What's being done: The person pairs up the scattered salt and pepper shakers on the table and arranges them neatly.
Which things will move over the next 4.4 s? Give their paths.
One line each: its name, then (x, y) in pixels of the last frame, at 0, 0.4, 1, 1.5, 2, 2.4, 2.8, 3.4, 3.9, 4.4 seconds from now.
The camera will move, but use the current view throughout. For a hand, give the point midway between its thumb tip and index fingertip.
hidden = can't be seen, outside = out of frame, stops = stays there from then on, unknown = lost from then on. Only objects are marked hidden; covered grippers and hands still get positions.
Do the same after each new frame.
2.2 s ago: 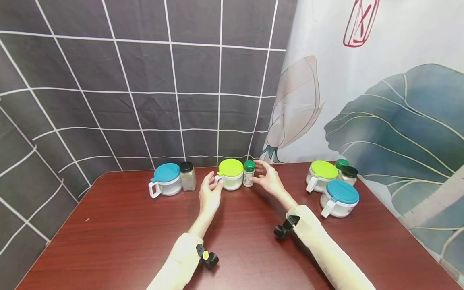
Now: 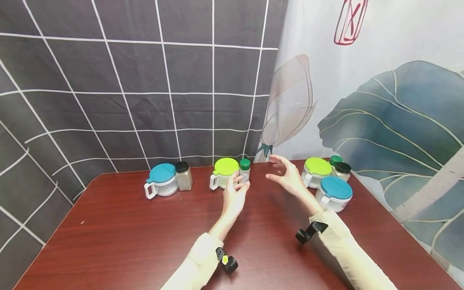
left hand: (246, 177) (252, 178) (265, 180) (274, 183) (282, 186) (290, 191) (293, 194) (296, 198) (298, 199) (305, 202)
right hand: (272, 165) (280, 163) (293, 162) (309, 160) (322, 160) (330, 160) (334, 160) (342, 161) (346, 162) (349, 163)

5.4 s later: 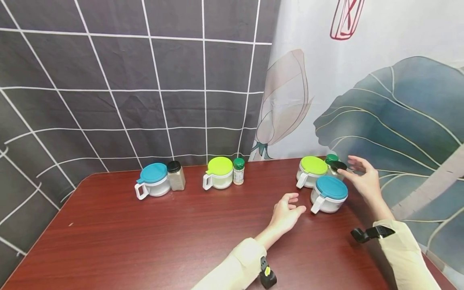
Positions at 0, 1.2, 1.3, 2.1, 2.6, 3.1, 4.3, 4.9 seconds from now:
white seasoning pot with blue lid: (329, 195) (329, 195) (329, 195) (330, 194) (327, 196) (325, 197) (319, 197) (319, 197)
glass shaker with black lid: (336, 170) (336, 170) (336, 170) (337, 170) (338, 172) (341, 174) (341, 179) (341, 179)
left hand: (306, 202) (318, 208) (320, 209) (325, 208) (322, 208) (319, 204) (306, 195) (309, 194)
right hand: (348, 163) (345, 166) (346, 167) (345, 167) (345, 169) (347, 171) (347, 172) (347, 176)

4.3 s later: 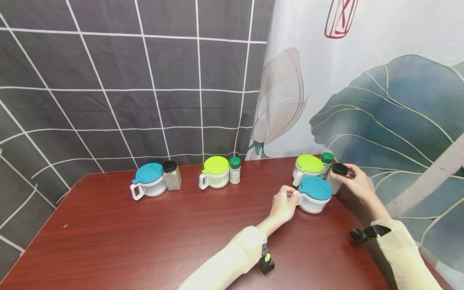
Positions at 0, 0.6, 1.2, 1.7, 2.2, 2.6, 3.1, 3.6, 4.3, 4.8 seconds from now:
white seasoning pot with blue lid: (315, 196) (314, 195) (314, 195) (312, 196) (310, 195) (309, 196) (306, 195) (302, 193) (294, 194) (288, 195)
glass shaker with black lid: (336, 177) (336, 178) (336, 177) (335, 178) (335, 179) (335, 179) (334, 179) (332, 179) (327, 182) (323, 184)
left hand: (302, 194) (304, 192) (304, 194) (300, 194) (299, 195) (297, 194) (295, 194) (291, 193) (283, 193) (277, 195)
right hand: (343, 171) (343, 174) (342, 175) (341, 176) (341, 175) (341, 175) (341, 174) (338, 174) (335, 176) (331, 177)

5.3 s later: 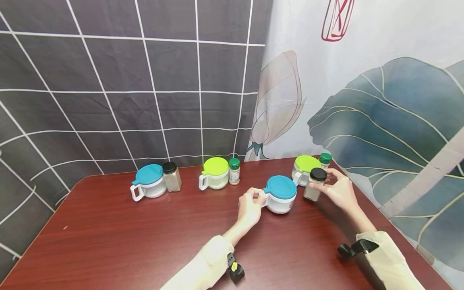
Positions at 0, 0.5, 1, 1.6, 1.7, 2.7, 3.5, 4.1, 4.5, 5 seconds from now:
white seasoning pot with blue lid: (280, 195) (275, 194) (273, 194) (267, 194) (266, 194) (255, 195) (246, 195) (238, 196) (233, 197) (226, 200)
glass shaker with black lid: (315, 184) (308, 184) (303, 184) (298, 185) (297, 185) (288, 185) (278, 186) (271, 188) (266, 189) (260, 191)
left hand: (269, 195) (264, 195) (262, 195) (256, 195) (255, 195) (243, 196) (233, 197) (226, 200) (220, 201) (213, 203)
right hand: (321, 178) (315, 177) (310, 179) (304, 179) (303, 179) (293, 179) (281, 181) (273, 183) (269, 185) (262, 186)

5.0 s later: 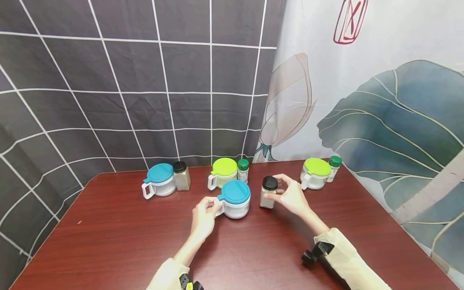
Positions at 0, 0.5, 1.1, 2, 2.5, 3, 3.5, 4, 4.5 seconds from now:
white seasoning pot with blue lid: (235, 200) (229, 200) (221, 200) (206, 201) (198, 204) (191, 205) (182, 205) (175, 204) (168, 204)
glass shaker with black lid: (268, 193) (260, 193) (251, 193) (238, 193) (229, 194) (222, 194) (215, 193) (208, 194) (202, 194)
left hand: (222, 203) (215, 203) (208, 204) (192, 206) (183, 210) (175, 211) (167, 211) (159, 211) (152, 212)
right hand: (271, 188) (261, 188) (252, 188) (239, 189) (231, 190) (223, 190) (216, 189) (209, 188) (202, 189)

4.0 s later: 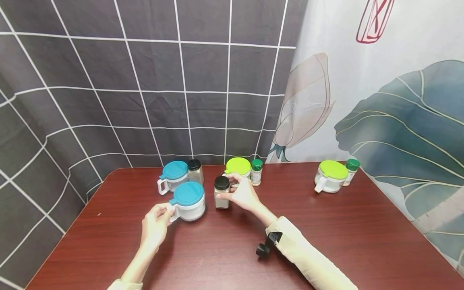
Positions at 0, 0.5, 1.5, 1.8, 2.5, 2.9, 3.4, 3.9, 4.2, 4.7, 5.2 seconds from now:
white seasoning pot with blue lid: (189, 201) (182, 201) (177, 202) (176, 202) (172, 201) stops
glass shaker with black lid: (222, 193) (216, 193) (207, 196) (206, 196) (203, 196) (201, 194) (198, 193) stops
left hand: (174, 208) (167, 208) (162, 210) (161, 210) (157, 208) (156, 204) stops
right hand: (222, 187) (216, 188) (207, 193) (206, 193) (204, 192) (201, 192) (198, 191) stops

